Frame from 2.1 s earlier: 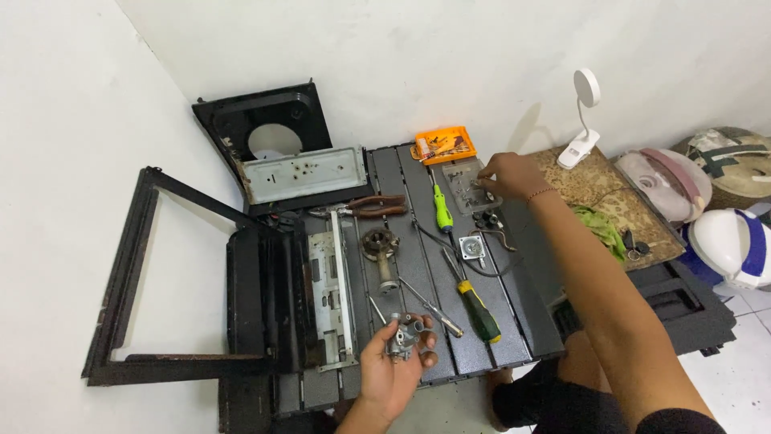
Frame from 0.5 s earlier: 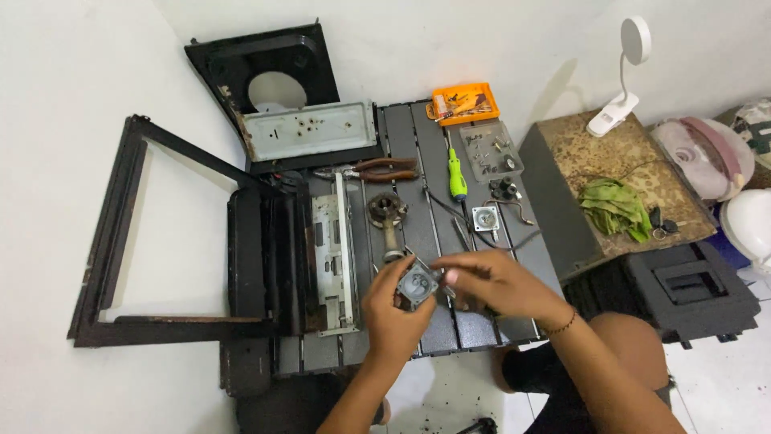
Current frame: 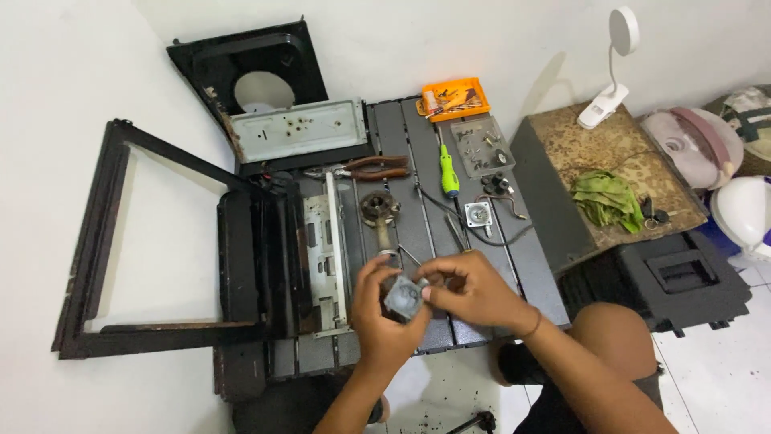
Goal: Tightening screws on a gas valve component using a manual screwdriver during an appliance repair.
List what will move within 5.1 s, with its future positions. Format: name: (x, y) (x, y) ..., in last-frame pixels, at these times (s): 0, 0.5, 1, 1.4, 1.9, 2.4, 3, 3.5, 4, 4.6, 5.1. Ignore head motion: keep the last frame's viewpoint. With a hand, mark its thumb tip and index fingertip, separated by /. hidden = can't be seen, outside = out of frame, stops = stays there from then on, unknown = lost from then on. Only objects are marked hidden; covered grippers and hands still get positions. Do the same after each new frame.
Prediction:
left hand: (423, 297)/(398, 273) (426, 300)/(418, 287) (413, 294)/(419, 274) (414, 301)/(417, 270) (415, 301)/(418, 271) (416, 301)/(419, 273) (417, 304)/(420, 274) (417, 305)/(420, 275) (415, 304)/(420, 274) (415, 304)/(419, 274) (402, 293)/(421, 272)
right hand: (420, 292)/(412, 286) (416, 285)/(402, 276) (494, 215)/(497, 217) (481, 218)/(489, 229) (508, 213)/(517, 220) (496, 233)/(510, 241) (487, 209)/(493, 212) (485, 209)/(488, 219) (486, 209)/(488, 222) (483, 209)/(488, 216) (485, 196)/(491, 209)

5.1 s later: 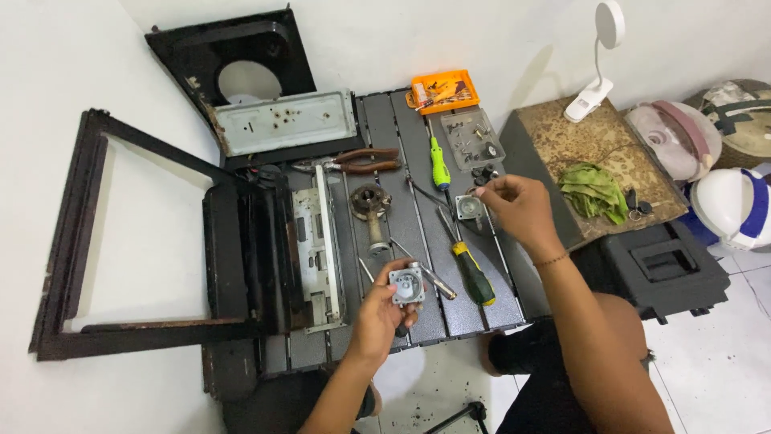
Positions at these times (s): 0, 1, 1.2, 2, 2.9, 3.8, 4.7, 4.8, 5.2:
silver gas valve body: (407, 285) (403, 270) (403, 270) (402, 271) (401, 269) (405, 268) (410, 270) (408, 270) (412, 276)
left hand: (396, 287)/(414, 266) (397, 279)/(398, 248) (396, 279)/(394, 248) (395, 280)/(393, 246) (396, 281)/(389, 249) (402, 283)/(397, 249) (407, 287)/(402, 251) stops
right hand: (478, 189)/(483, 201) (412, 271)/(413, 265) (415, 267)/(415, 264) (414, 267)/(414, 266) (412, 268)/(411, 267) (413, 271)/(413, 273) (417, 274)/(419, 271) (417, 273)/(418, 270) (430, 271)/(413, 260)

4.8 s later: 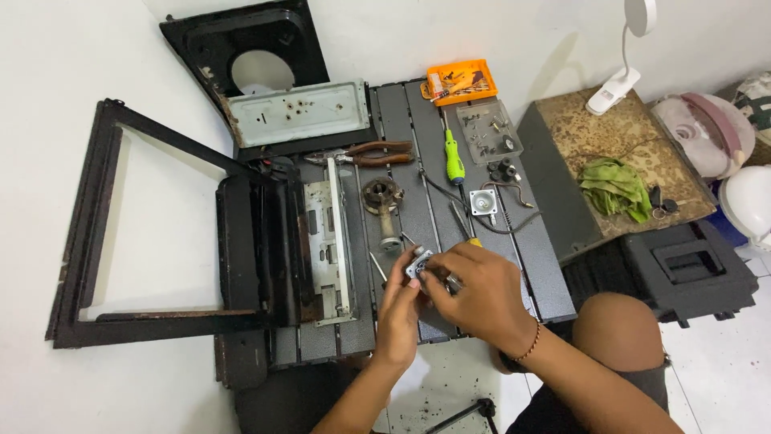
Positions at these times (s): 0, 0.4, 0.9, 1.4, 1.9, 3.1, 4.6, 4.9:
right hand: (428, 269)/(428, 266) (442, 267)/(424, 255) (448, 246)/(445, 240) (505, 133)/(508, 134) (484, 129)/(500, 131) (483, 202)/(485, 212) (458, 252)/(456, 243) (428, 271)/(424, 264)

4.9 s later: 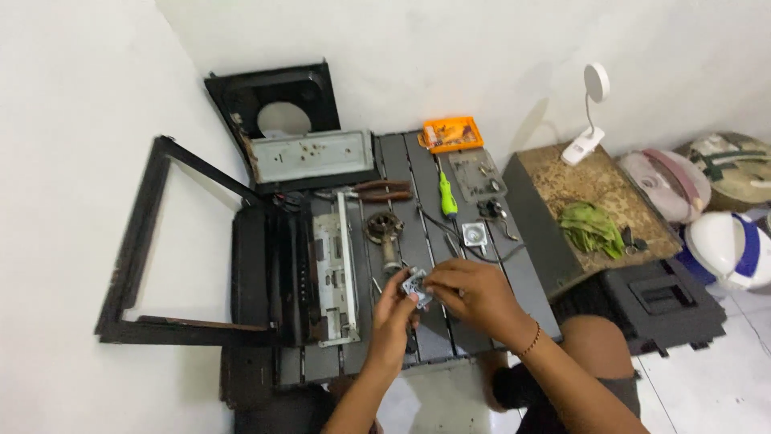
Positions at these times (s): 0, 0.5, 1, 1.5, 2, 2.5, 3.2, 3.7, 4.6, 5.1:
right hand: (428, 289)/(424, 283) (431, 286)/(427, 282) (434, 285)/(427, 281) (433, 286)/(428, 280) (430, 283)/(432, 282) (436, 286)/(429, 279) (492, 191)/(488, 190) (476, 171)/(470, 180) (468, 175)/(473, 177) (471, 177)/(474, 173)

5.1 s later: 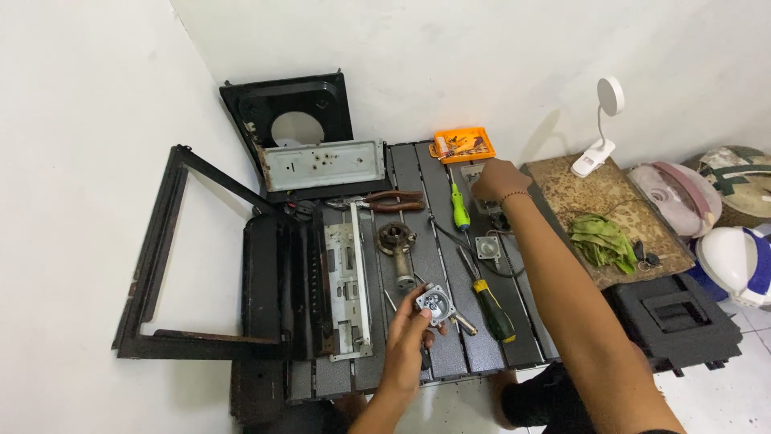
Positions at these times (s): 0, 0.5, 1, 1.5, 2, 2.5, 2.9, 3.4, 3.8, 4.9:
right hand: (483, 189)/(486, 186) (484, 188)/(487, 187) (483, 198)/(490, 196) (482, 198)/(491, 189) (483, 187)/(491, 188) (471, 228)/(466, 232) (454, 276)/(456, 283) (448, 293)/(430, 296) (437, 298)/(427, 295) (433, 299)/(435, 304)

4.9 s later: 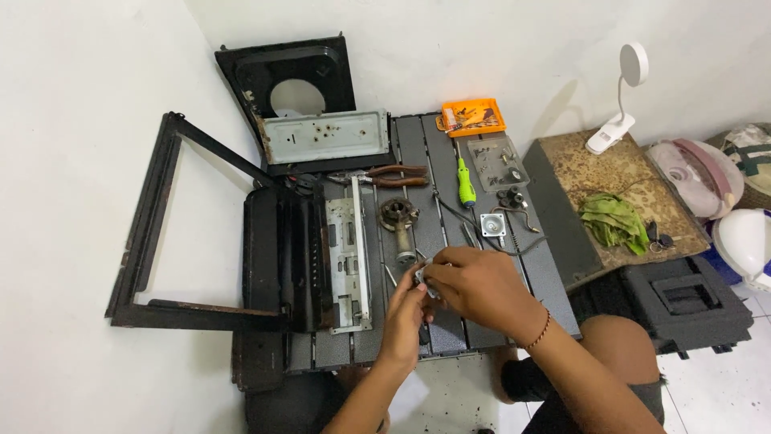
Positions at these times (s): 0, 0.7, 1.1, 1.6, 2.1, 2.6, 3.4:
dark green and yellow screwdriver: (470, 236) (470, 236) (470, 236) (470, 236) (470, 236) (491, 281) (507, 229)
left hand: (423, 286)/(425, 261) (423, 287)/(427, 261) (424, 287)/(427, 261) (425, 288)/(429, 262) (421, 286)/(428, 264) (411, 283)/(421, 263) (407, 280)/(417, 261)
right hand: (433, 276)/(435, 281) (436, 275)/(433, 276) (433, 275)/(439, 280) (433, 276)/(435, 277) (491, 237)/(490, 220) (484, 268)/(495, 269) (513, 247)/(516, 228)

